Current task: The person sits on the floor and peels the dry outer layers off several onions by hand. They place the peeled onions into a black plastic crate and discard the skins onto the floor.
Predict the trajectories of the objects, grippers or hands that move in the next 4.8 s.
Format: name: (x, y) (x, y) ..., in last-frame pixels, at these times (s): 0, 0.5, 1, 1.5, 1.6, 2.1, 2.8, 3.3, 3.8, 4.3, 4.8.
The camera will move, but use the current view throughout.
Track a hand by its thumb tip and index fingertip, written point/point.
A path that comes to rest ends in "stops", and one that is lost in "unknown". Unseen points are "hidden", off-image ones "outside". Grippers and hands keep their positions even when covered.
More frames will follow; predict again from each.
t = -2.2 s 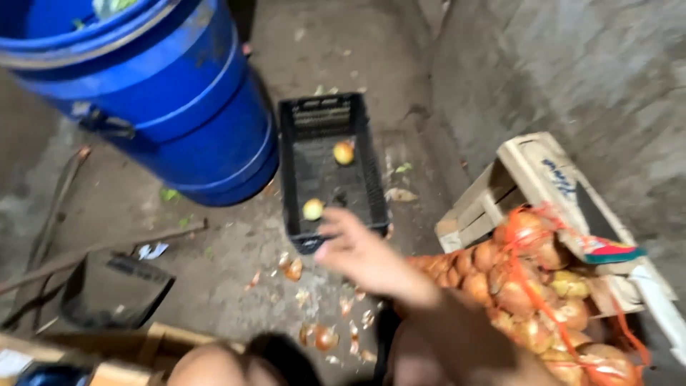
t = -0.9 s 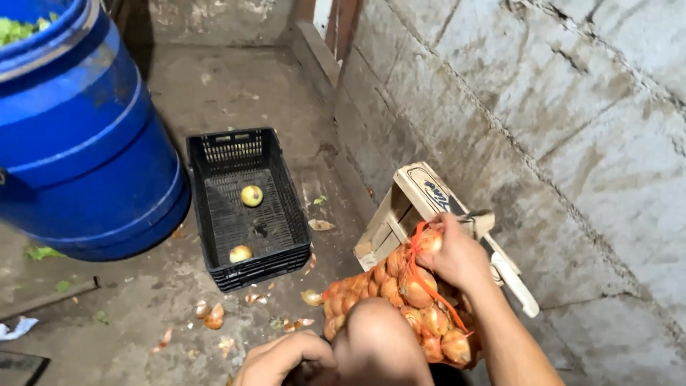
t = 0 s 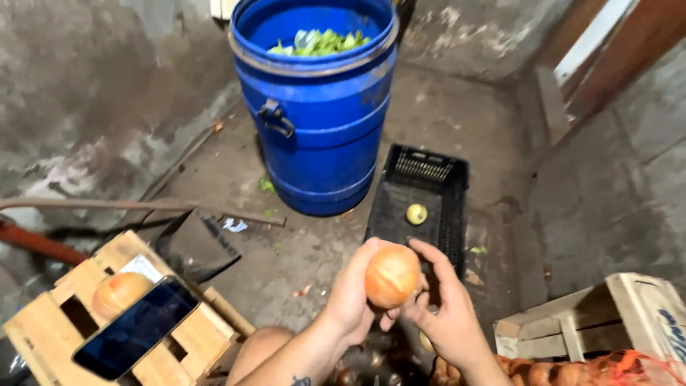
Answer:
large golden-brown onion: (392, 276) (429, 275) (433, 274) (433, 270) (432, 268) (440, 272) (443, 273) (437, 278) (442, 284) (432, 282) (433, 280)
left hand: (378, 241)/(408, 271) (423, 277)/(419, 252) (407, 270)/(405, 271) (407, 271)/(402, 277) (404, 269)/(400, 276) (390, 266)/(393, 275) (399, 261)/(398, 272) (398, 266)/(397, 276) (396, 263)/(400, 266) (415, 279)/(420, 267) (404, 270)/(400, 273)
right hand: (403, 301)/(413, 246) (408, 301)/(431, 249) (411, 295)/(435, 247) (412, 291)/(433, 245) (413, 290)/(434, 244) (426, 295)/(440, 246) (433, 297)/(442, 244) (427, 305)/(433, 249) (437, 313)/(440, 253) (420, 311)/(430, 258) (421, 308)/(431, 256)

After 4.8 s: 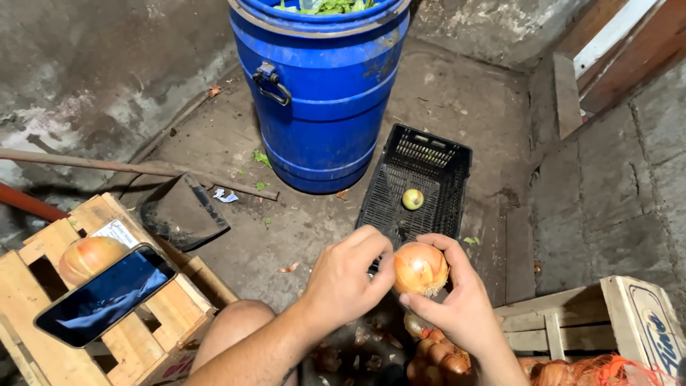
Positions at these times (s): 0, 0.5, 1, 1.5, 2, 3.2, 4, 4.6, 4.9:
large golden-brown onion: (419, 269) (427, 283) (419, 275) (415, 273) (418, 274) (408, 270) stops
left hand: (388, 256)/(384, 259) (359, 252)/(357, 259) (409, 285)/(411, 252) (391, 264)/(389, 260) (359, 242)/(355, 252) (385, 262)/(394, 252) (394, 276)/(402, 255) (394, 274)/(399, 257) (389, 274)/(400, 256)
right hand: (403, 297)/(419, 244) (421, 320)/(427, 250) (408, 298)/(420, 247) (400, 302)/(416, 247) (406, 305)/(424, 248) (399, 301)/(419, 236) (403, 301)/(416, 248) (399, 299)/(413, 250) (397, 297)/(411, 251)

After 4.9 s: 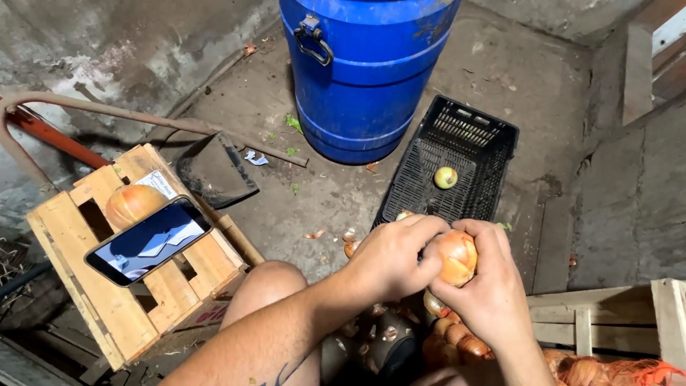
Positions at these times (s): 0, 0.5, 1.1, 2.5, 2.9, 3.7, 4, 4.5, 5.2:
large golden-brown onion: (451, 257) (452, 257) (452, 251) (492, 254) (484, 255) (485, 252) (481, 254) (474, 256) (492, 235)
left hand: (430, 254)/(443, 236) (437, 257)/(446, 236) (427, 246)/(427, 244) (475, 289)/(474, 239) (463, 292)/(457, 253) (457, 258)/(461, 253) (451, 259)/(453, 259) (450, 262)/(447, 262) (460, 317)/(455, 310)
right hand: (434, 278)/(454, 232) (436, 281)/(454, 232) (429, 273)/(457, 227) (500, 274)/(491, 220) (490, 269)/(485, 222) (492, 262)/(484, 221) (490, 263)/(478, 220) (487, 255)/(471, 221) (520, 221)/(494, 213)

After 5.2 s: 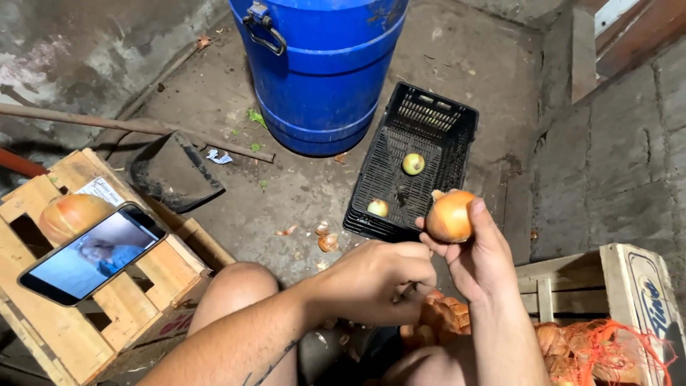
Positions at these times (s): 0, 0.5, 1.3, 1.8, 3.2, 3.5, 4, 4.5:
large golden-brown onion: (451, 217) (428, 211) (418, 222) (417, 229) (419, 234) (423, 230) (421, 226) (439, 230)
left hand: (421, 301)/(415, 293) (407, 242)/(403, 193) (412, 240)/(409, 211) (393, 238)/(402, 196) (391, 224)/(387, 215) (392, 219)/(393, 211) (392, 215)/(394, 212) (374, 197)/(378, 199)
right hand: (476, 200)/(452, 194) (450, 212)/(446, 193) (407, 244)/(426, 194) (403, 253)/(414, 202) (407, 262)/(425, 201) (409, 259)/(430, 199) (416, 254)/(432, 195) (440, 247)/(440, 196)

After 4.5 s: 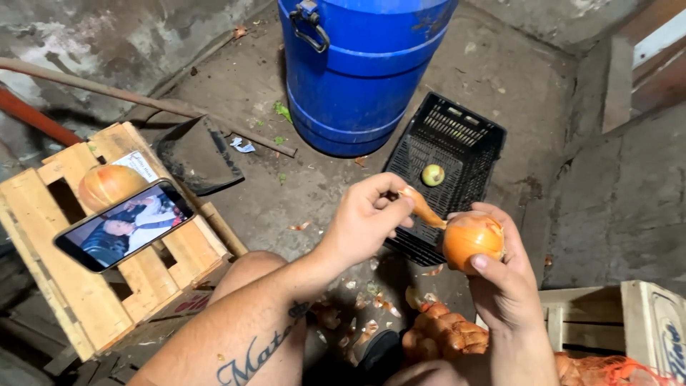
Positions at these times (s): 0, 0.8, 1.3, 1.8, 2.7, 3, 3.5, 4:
large golden-brown onion: (473, 242) (467, 234) (447, 240) (442, 242) (453, 240) stops
left hand: (411, 201)/(414, 203) (407, 273)/(402, 273) (441, 244)/(437, 219) (421, 220)/(420, 219) (430, 232)/(431, 195) (424, 243)/(436, 196) (427, 237)/(423, 225) (420, 236)/(414, 232)
right hand: (473, 259)/(476, 208) (442, 255)/(483, 208) (433, 262)/(452, 211) (425, 268)/(448, 215) (431, 259)/(463, 213) stops

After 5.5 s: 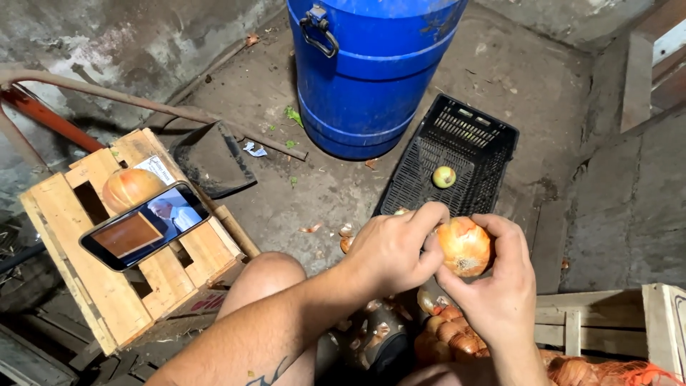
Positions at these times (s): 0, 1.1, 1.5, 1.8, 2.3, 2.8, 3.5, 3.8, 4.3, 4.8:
large golden-brown onion: (462, 247) (468, 246) (467, 249) (468, 249) (495, 265) (506, 268) (488, 249) (480, 249) (475, 249) (472, 260)
left hand: (431, 244)/(438, 222) (449, 248)/(438, 235) (443, 240)/(431, 231) (427, 218)/(420, 220) (422, 212)/(413, 223) (409, 269)/(406, 284) (448, 247)/(449, 248) (443, 252)/(449, 235) (441, 249)/(440, 250) (426, 232)/(426, 233)
right hand: (442, 264)/(475, 224) (444, 265)/(478, 225) (446, 269)/(485, 222) (448, 274)/(484, 226) (514, 299)/(503, 232) (531, 295)/(515, 234) (505, 270)/(491, 211) (491, 269)/(484, 214) (487, 268)/(482, 216) (501, 258)/(471, 233)

